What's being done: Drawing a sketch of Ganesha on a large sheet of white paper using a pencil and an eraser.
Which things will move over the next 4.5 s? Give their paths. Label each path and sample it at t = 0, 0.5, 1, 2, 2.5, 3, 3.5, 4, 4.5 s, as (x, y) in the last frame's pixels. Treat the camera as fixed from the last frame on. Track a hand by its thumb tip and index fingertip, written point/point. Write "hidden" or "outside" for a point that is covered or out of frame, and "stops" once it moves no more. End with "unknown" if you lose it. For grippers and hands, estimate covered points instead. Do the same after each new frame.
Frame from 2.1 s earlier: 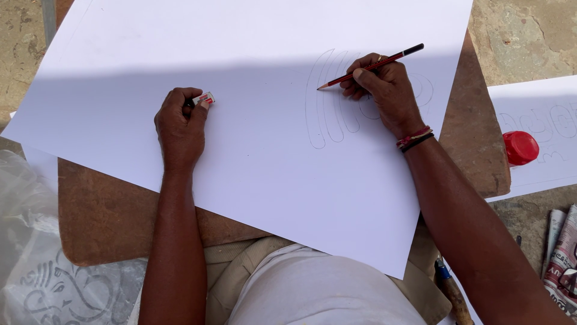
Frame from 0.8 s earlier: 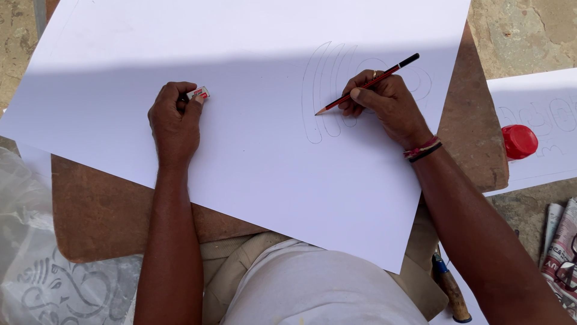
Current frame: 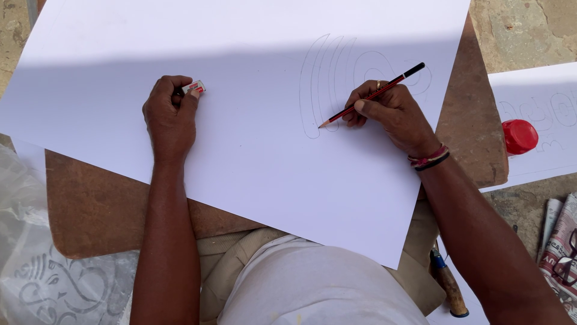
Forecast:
red and black pencil: (371, 95) (368, 104) (357, 107) (360, 110) (364, 111) (371, 111) (375, 110) (371, 113) (363, 113)
right hand: (356, 103)/(351, 108) (352, 113)/(346, 117) (341, 111)/(334, 114) (344, 116)/(338, 119) (349, 118)/(342, 123) (354, 119)/(348, 123) (358, 115)/(351, 118) (355, 118)/(348, 122) (348, 118)/(342, 121)

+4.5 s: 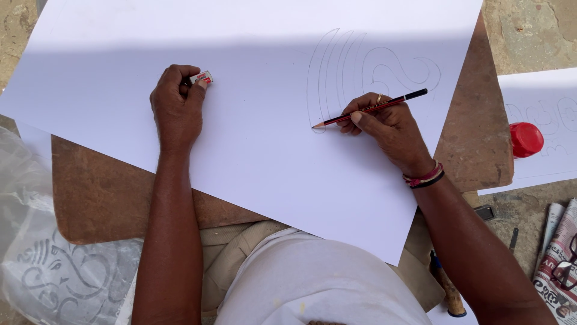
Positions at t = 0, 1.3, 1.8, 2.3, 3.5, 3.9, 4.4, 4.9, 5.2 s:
red and black pencil: (370, 109) (431, 199) (475, 135) (399, 115) (474, 43) (457, 53) (480, 18) outside outside
small white and red eraser: (201, 79) hidden (107, 137) (223, 176) (239, 42) (221, 5) (226, 19) (228, 23) (231, 25)
large white drawing sheet with pencil sketch: (252, 83) (245, 90) (249, 72) (278, 54) (295, 65) (280, 73) (261, 48) stops
right hand: (355, 114)/(348, 117) (420, 221)/(409, 185) (459, 151)/(452, 136) (371, 128)/(381, 99) (440, 69)/(455, 28) (434, 71)/(444, 32) (459, 28)/outside outside outside

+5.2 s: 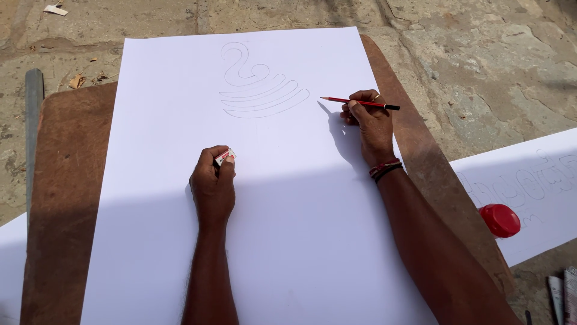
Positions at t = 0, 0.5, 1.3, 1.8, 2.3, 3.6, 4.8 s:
red and black pencil: (361, 103) (353, 102) (353, 103) (353, 101) (368, 94) (391, 108) (390, 137)
right hand: (353, 99)/(353, 100) (349, 101)/(348, 101) (350, 100)/(348, 101) (347, 98)/(346, 99) (362, 89)/(361, 92) (387, 105)/(387, 105) (387, 133)/(385, 132)

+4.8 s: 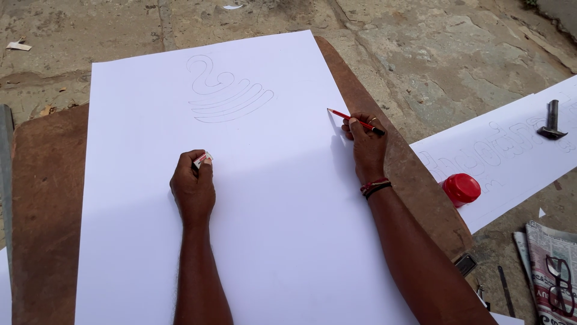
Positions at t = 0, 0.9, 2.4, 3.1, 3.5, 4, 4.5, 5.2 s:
red and black pencil: (356, 121) (341, 141) (342, 134) (353, 122) (365, 112) (370, 105) (372, 94) (351, 45)
right hand: (352, 118)/(351, 117) (338, 138)/(335, 137) (338, 130)/(333, 134) (347, 120)/(342, 121) (361, 110)/(355, 110) (364, 102)/(361, 101) (366, 92)/(363, 91) (323, 41)/(318, 44)

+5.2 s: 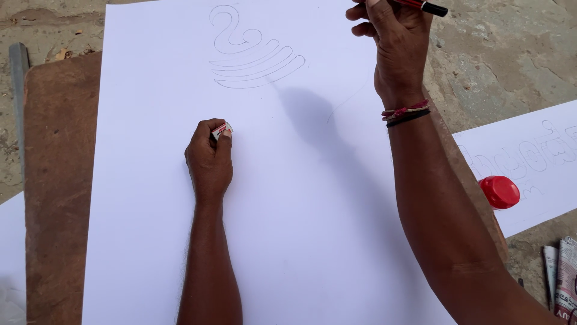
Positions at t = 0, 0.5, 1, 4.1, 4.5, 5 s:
red and black pencil: (410, 4) (344, 71) (345, 71) hidden (370, 55) (360, 59)
small white and red eraser: (222, 131) (224, 129) (223, 129) (267, 82) (234, 113) (235, 114)
left hand: (225, 131)/(226, 128) (226, 131)/(226, 127) (227, 131)/(226, 126) (269, 87)/(265, 78) (237, 113)/(238, 110) (237, 116)/(237, 110)
right hand: outside (335, 69)/(332, 69) (339, 70)/(333, 69) unknown

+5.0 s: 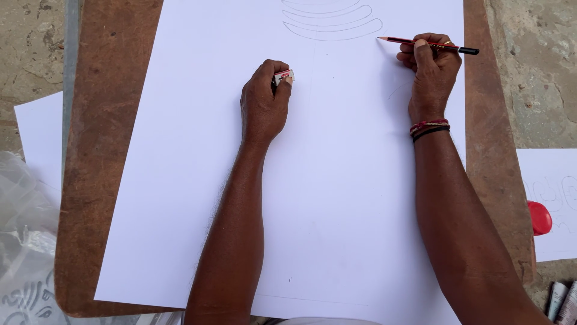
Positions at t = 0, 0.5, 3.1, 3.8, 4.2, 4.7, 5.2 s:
red and black pencil: (428, 45) (426, 46) hidden (421, 102) (418, 109) (413, 115) (409, 120)
small white and red eraser: (284, 77) (284, 78) (325, 65) (292, 76) stops
left hand: (285, 79)/(286, 73) (286, 81)/(287, 73) (326, 67)/(325, 58) (295, 77)/(295, 73) stops

